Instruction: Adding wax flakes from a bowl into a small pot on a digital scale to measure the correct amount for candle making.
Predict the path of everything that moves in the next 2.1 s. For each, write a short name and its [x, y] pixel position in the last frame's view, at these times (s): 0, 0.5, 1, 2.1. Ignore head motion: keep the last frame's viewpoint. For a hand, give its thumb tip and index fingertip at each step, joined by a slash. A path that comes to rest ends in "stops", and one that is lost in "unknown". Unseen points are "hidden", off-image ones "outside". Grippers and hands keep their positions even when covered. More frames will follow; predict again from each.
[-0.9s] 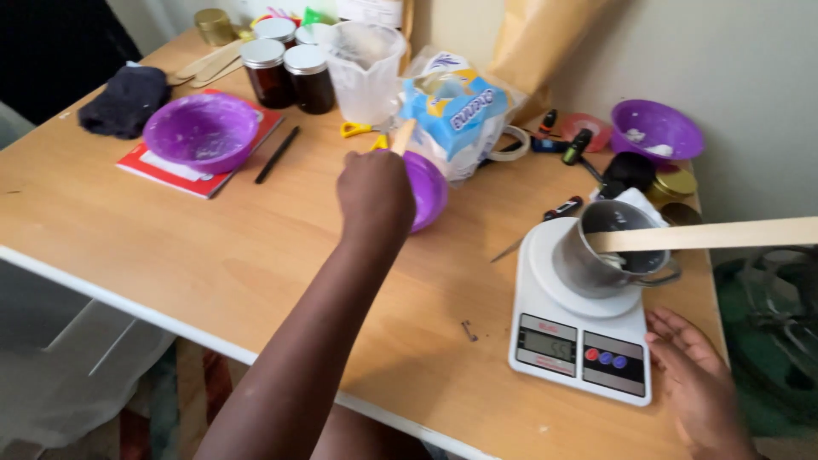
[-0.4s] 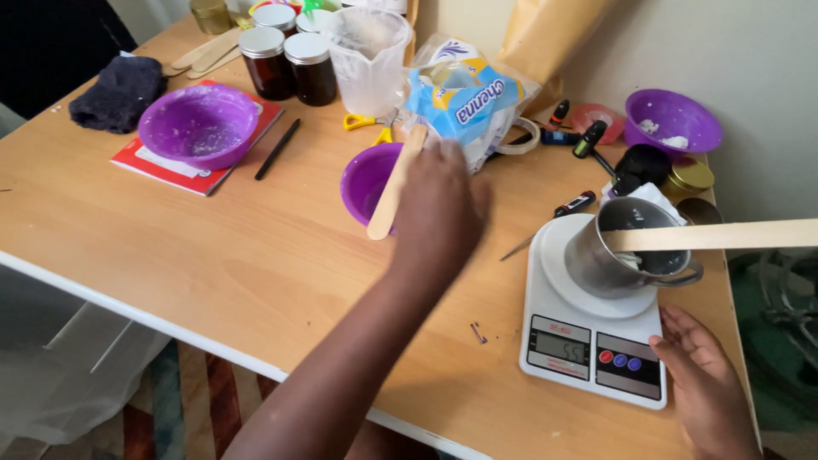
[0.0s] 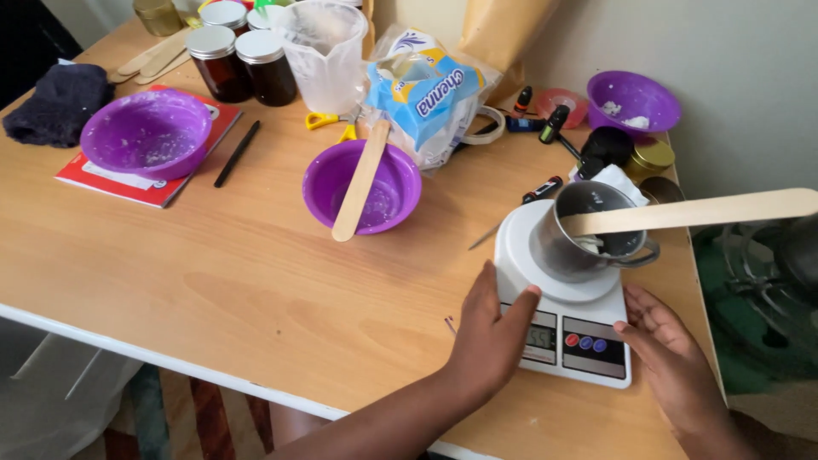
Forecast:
white digital kitchen scale: [564, 304] [502, 298] [447, 282] [443, 274]
small metal pot with handle: [587, 231] [526, 222] [465, 205] [450, 199]
flat wooden stick: [690, 213] [622, 207] [548, 185] [511, 180]
left hand: [529, 286]/[526, 270] [452, 265]/[432, 247] [392, 248]/[400, 234] [797, 341]/[770, 320]
right hand: [623, 327]/[627, 288] [557, 347]/[567, 284] [500, 328]/[511, 261] outside/[796, 306]

